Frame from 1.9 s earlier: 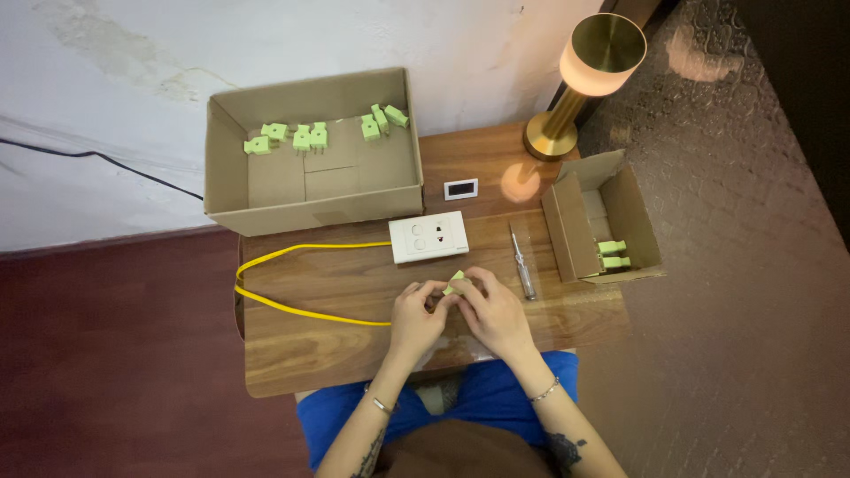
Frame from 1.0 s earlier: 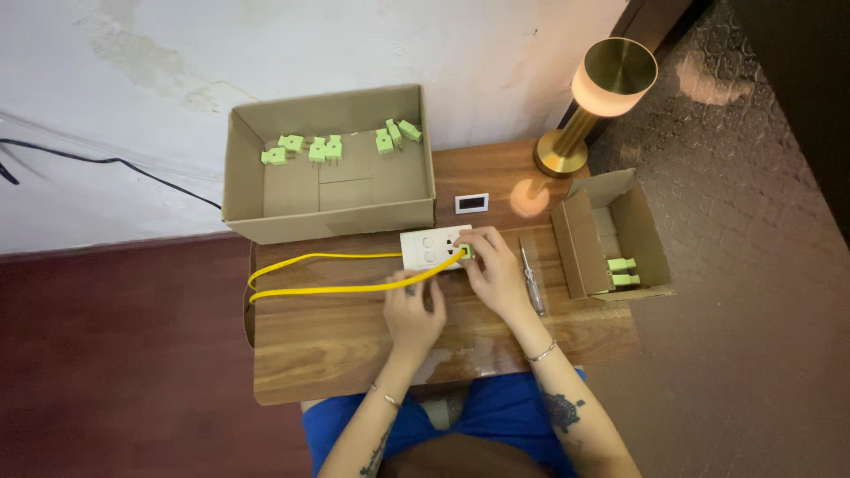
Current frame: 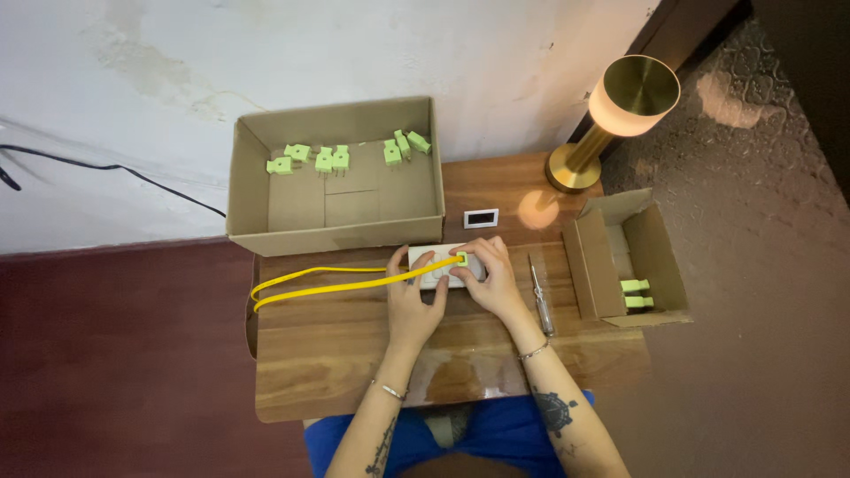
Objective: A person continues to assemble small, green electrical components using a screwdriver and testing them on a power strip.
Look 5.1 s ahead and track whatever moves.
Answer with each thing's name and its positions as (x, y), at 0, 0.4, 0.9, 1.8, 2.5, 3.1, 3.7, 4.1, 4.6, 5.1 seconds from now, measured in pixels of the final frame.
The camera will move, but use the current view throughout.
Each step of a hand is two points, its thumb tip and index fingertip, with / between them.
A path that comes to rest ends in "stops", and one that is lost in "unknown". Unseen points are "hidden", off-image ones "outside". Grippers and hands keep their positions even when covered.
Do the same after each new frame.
left hand: (446, 277)/(432, 254) (445, 276)/(434, 256) (444, 276)/(434, 254) (448, 276)/(435, 255) (446, 277)/(435, 257) (446, 277)/(435, 256) (443, 277)/(434, 259) (433, 269)/(415, 248) stops
right hand: (447, 270)/(451, 255) (448, 267)/(452, 251) (483, 246)/(475, 242) (484, 252)/(480, 245) stops

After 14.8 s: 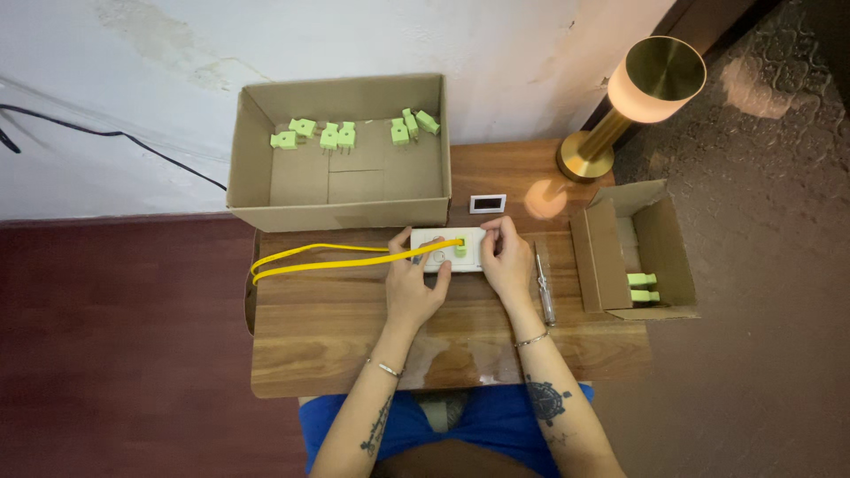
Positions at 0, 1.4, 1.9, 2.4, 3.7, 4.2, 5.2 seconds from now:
left hand: (448, 265)/(441, 243) (439, 247)/(422, 230) (439, 250)/(424, 229) (444, 250)/(427, 230) (467, 266)/(440, 230) stops
right hand: (489, 236)/(485, 230) (489, 234)/(483, 230) (488, 235)/(484, 229) (488, 236)/(484, 230) (489, 236)/(483, 230) (453, 257)/(460, 236) (452, 251)/(456, 234)

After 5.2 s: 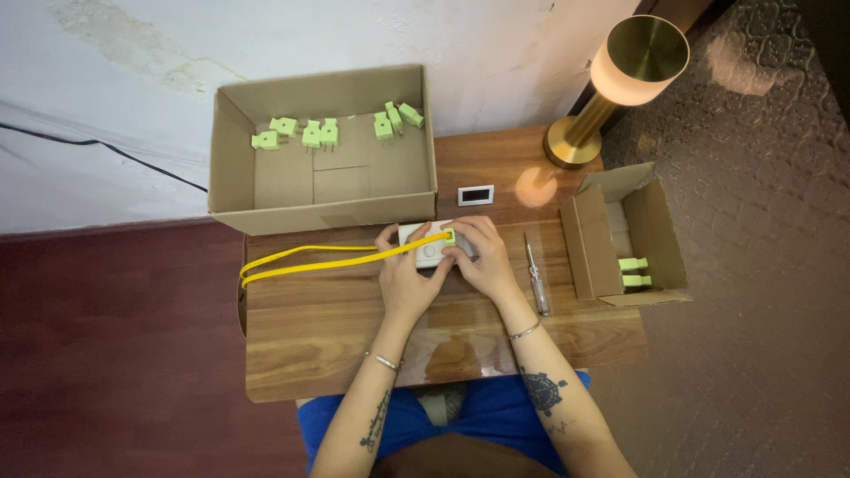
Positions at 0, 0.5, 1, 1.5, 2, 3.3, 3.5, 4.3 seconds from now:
green two-pin plug: (449, 236) (450, 236) (451, 236) (452, 236) (457, 233) (471, 293) stops
yellow cable: (304, 268) (304, 269) (304, 268) (303, 268) (304, 270) (299, 287) stops
left hand: (454, 259)/(429, 224) (456, 258)/(431, 223) (456, 258)/(431, 223) (457, 257)/(432, 222) (456, 258)/(431, 224) (452, 313)/(458, 303) (469, 309)/(470, 293) (488, 301)/(473, 284)
right hand: (441, 246)/(445, 228) (442, 247)/(445, 228) (443, 248)/(447, 229) (443, 247)/(447, 229) (451, 240)/(454, 225) (464, 302)/(464, 284) (469, 308)/(471, 280) (536, 295)/(547, 288)

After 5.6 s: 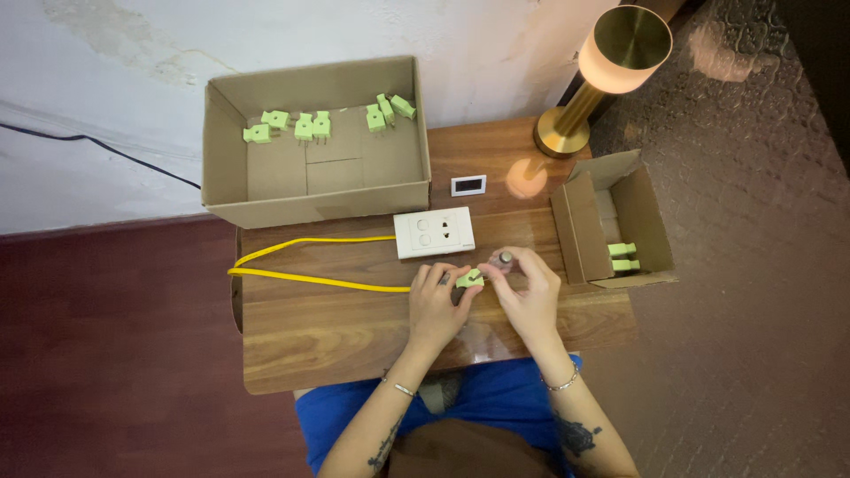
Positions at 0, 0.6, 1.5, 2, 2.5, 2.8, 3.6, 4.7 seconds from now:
right hand: (482, 264)/(493, 257) (474, 263)/(484, 253) (474, 277)/(470, 269) (470, 271)/(471, 268) (469, 280)/(476, 255) (472, 275)/(474, 267) (476, 279)/(472, 267) (478, 278)/(476, 252)

